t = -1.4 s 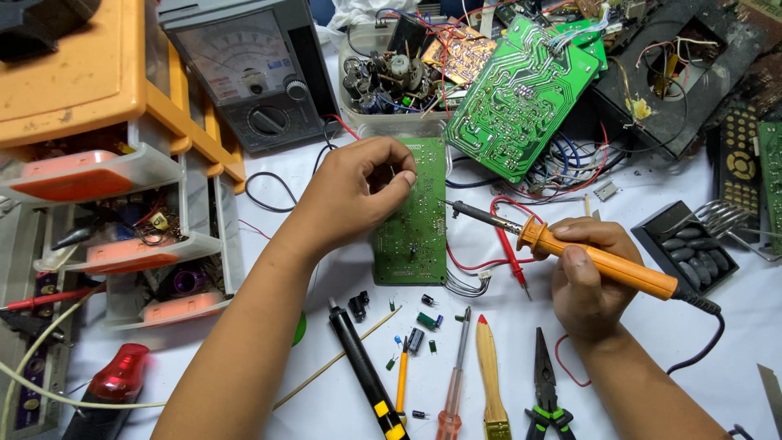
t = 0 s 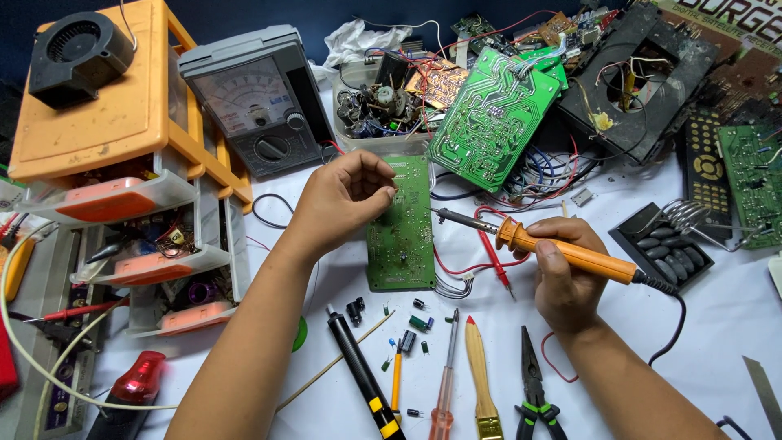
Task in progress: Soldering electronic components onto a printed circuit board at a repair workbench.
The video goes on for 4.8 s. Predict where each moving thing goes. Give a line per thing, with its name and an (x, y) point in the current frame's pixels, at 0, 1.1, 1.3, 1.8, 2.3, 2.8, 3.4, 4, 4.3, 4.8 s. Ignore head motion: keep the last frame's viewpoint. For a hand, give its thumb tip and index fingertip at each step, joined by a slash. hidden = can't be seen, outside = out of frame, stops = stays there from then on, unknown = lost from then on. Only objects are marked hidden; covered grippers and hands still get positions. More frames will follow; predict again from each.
orange soldering iron: (557, 252) (554, 254) (552, 255) (538, 265) stops
left hand: (390, 194)/(393, 174) (394, 207)/(413, 175) (398, 209)/(413, 177) (399, 213)/(407, 179) (399, 214)/(411, 181) (398, 214)/(413, 182) (399, 214)/(414, 185) stops
right hand: (548, 242)/(540, 237) (544, 246)/(539, 238) (544, 249)/(538, 240) (530, 258)/(524, 248) (527, 258)/(523, 247) (526, 259)/(522, 247) stops

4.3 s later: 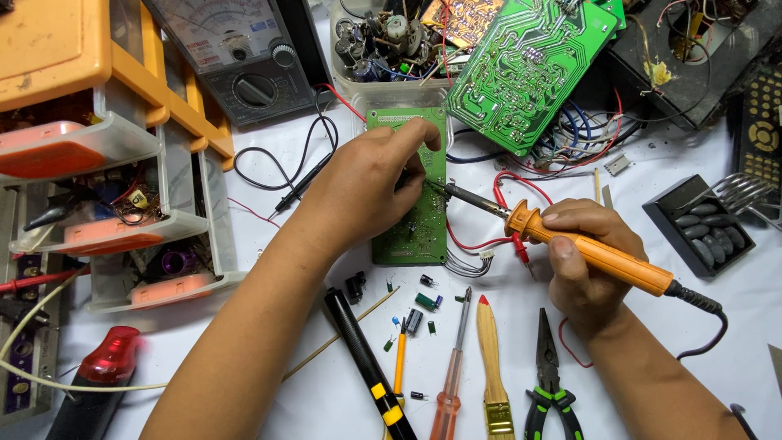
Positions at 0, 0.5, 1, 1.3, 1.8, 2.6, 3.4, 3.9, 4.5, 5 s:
orange soldering iron: (577, 246) (570, 246) (570, 247) (571, 247) (573, 247) (603, 232) stops
left hand: (409, 180)/(431, 149) (409, 179)/(429, 149) (409, 179)/(430, 149) (409, 179)/(431, 150) (409, 179)/(431, 150) (411, 182)/(431, 149) (406, 165)/(419, 152) (416, 177)/(419, 170) stops
right hand: (562, 236)/(553, 224) (556, 236)/(548, 223) (555, 236)/(548, 223) (556, 236)/(547, 223) (557, 239)/(548, 224) (593, 228)/(583, 211) (594, 225)/(587, 216) (600, 223)/(594, 212) stops

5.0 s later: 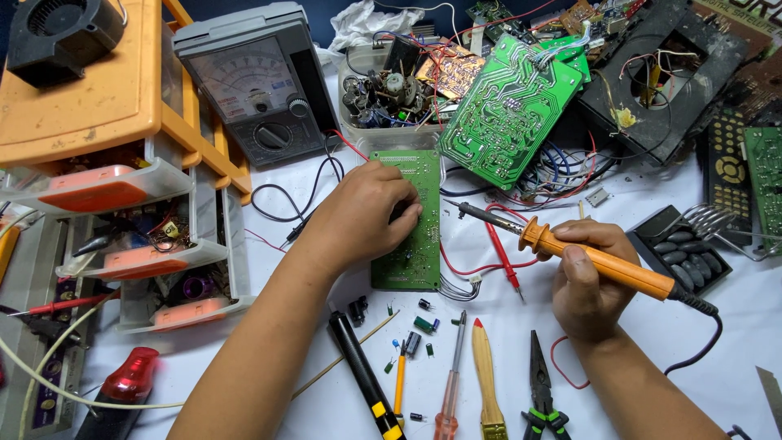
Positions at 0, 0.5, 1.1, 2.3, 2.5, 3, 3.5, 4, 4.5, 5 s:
left hand: (416, 208)/(412, 206) (417, 210)/(409, 208) (417, 207)/(411, 206) (400, 200)/(393, 185) (400, 201)/(397, 188) (413, 213)/(409, 208) (407, 211)/(399, 210) (409, 205)/(400, 210) (410, 215)/(403, 210) (414, 218)/(406, 213)

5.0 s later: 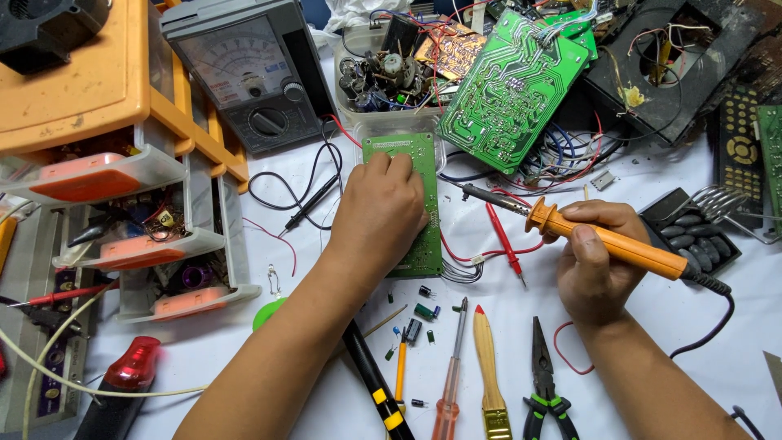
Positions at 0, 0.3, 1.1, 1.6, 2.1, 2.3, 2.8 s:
orange soldering iron: (589, 236) (589, 237) (586, 239) (561, 250) (552, 248) stops
small green capacitor: hidden hidden hidden (401, 183) (407, 198) stops
left hand: (413, 206)/(405, 200) (417, 209)/(406, 200) (391, 207)/(402, 186) (395, 205)/(412, 178) (397, 204)/(415, 193) stops
right hand: (583, 233)/(572, 216) (582, 233)/(573, 219) (578, 235)/(571, 221) (550, 242)/(539, 229) (542, 244)/(534, 231) stops

